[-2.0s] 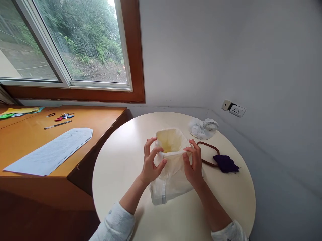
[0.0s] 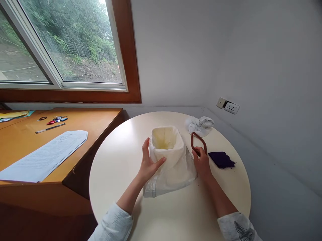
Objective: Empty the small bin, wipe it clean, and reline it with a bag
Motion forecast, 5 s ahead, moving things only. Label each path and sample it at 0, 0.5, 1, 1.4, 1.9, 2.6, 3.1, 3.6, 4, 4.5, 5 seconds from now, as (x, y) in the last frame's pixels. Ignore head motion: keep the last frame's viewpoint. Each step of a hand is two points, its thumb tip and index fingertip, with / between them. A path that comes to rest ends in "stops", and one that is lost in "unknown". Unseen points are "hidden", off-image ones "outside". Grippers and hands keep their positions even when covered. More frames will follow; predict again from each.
brown square bin rim: (199, 145) (195, 145) (192, 147) (195, 148) (196, 147) (201, 135) (200, 123) (196, 125) (194, 121) (181, 146) (170, 168)
right hand: (194, 151)/(193, 149) (193, 150)/(194, 157) (197, 150)/(201, 160) (206, 147)/(208, 160) (210, 147)/(212, 161) (216, 139)/(219, 153) (223, 129)/(219, 145) (218, 128)/(211, 141) (224, 128)/(213, 147) (204, 137)/(207, 150) (189, 144)/(194, 153)

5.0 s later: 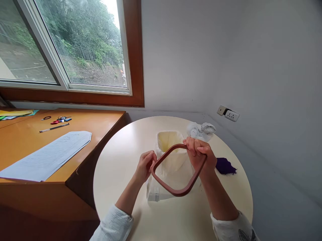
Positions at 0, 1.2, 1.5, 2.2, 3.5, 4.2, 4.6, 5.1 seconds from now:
brown square bin rim: (179, 169) (170, 154) (169, 149) (178, 124) (173, 137) (173, 138) stops
left hand: (154, 152)/(154, 163) (152, 156)/(154, 161) (152, 153)/(152, 160) (164, 126)/(161, 134) (162, 138)/(155, 144) (162, 140)/(154, 144) stops
right hand: (198, 147)/(202, 156) (185, 155)/(185, 135) (184, 156)/(185, 140) (192, 130)/(195, 115) (188, 138)/(186, 129) (187, 140)/(184, 131) (186, 139)/(183, 134) (186, 139)/(182, 136)

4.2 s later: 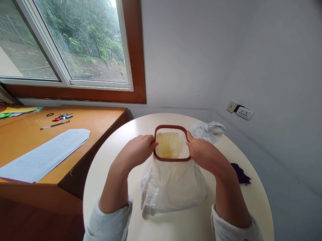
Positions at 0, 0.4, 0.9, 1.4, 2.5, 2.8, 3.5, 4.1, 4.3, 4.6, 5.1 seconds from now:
left hand: (158, 144)/(147, 151) (158, 145)/(147, 151) (157, 145)/(147, 150) (156, 146)/(147, 151) (156, 147)/(148, 153) (158, 147)/(147, 153) (160, 147)/(158, 131) (160, 147)/(158, 134) (160, 148)/(158, 134) (162, 159)/(161, 135) (163, 163)/(162, 135)
right hand: (191, 145)/(187, 133) (189, 144)/(186, 136) (189, 143)/(185, 139) (190, 144)/(186, 142) (189, 144)/(187, 147) (190, 144)/(187, 148) (187, 144)/(188, 150) (184, 150)/(183, 142) (183, 154)/(183, 141) (183, 162)/(182, 140) (182, 163)/(182, 139)

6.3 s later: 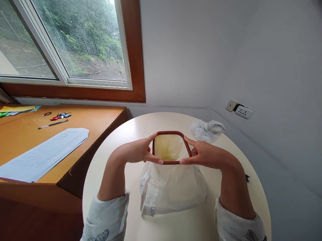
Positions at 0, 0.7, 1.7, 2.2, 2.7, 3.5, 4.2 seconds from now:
small yellow bin lined with white plastic bag: (172, 172) (176, 165) (182, 152) (178, 150) (178, 150) (186, 152) (208, 151)
brown square bin rim: (172, 147) (174, 142) (181, 137) (181, 137) (181, 139) (195, 138) (219, 137)
left hand: (164, 163)/(162, 136) (163, 157)/(160, 139) (164, 153)/(162, 150) (158, 157)/(160, 158) (162, 151)/(153, 157) (156, 152)/(147, 152) (155, 152)/(149, 152)
right hand: (181, 162)/(180, 140) (191, 146)/(193, 136) (199, 145)/(191, 146) (172, 148)/(178, 155) (186, 154)/(187, 162) (208, 164)/(202, 165) (240, 156)/(234, 154)

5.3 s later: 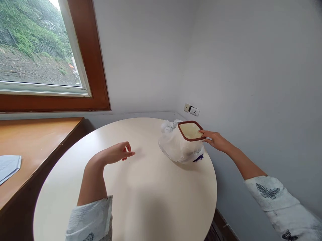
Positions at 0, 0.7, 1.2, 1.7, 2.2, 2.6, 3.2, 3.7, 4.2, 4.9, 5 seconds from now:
right hand: (204, 139)/(200, 139) (203, 134)/(196, 132) (203, 134)/(198, 131) (205, 147)/(201, 145) (201, 156)/(195, 158) (198, 158)/(194, 157) (201, 160)/(194, 156) (187, 159)/(188, 162) (157, 173)/(152, 164) (155, 174)/(150, 164) unknown

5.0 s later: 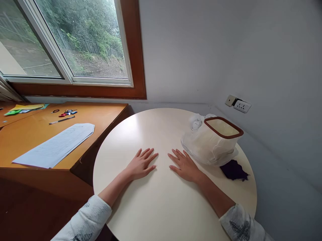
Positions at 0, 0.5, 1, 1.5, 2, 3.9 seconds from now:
small yellow bin lined with white plastic bag: (216, 141) (216, 141) (216, 141) (216, 141) (216, 141) (163, 151)
brown square bin rim: (223, 127) (223, 127) (223, 127) (223, 127) (223, 127) (170, 142)

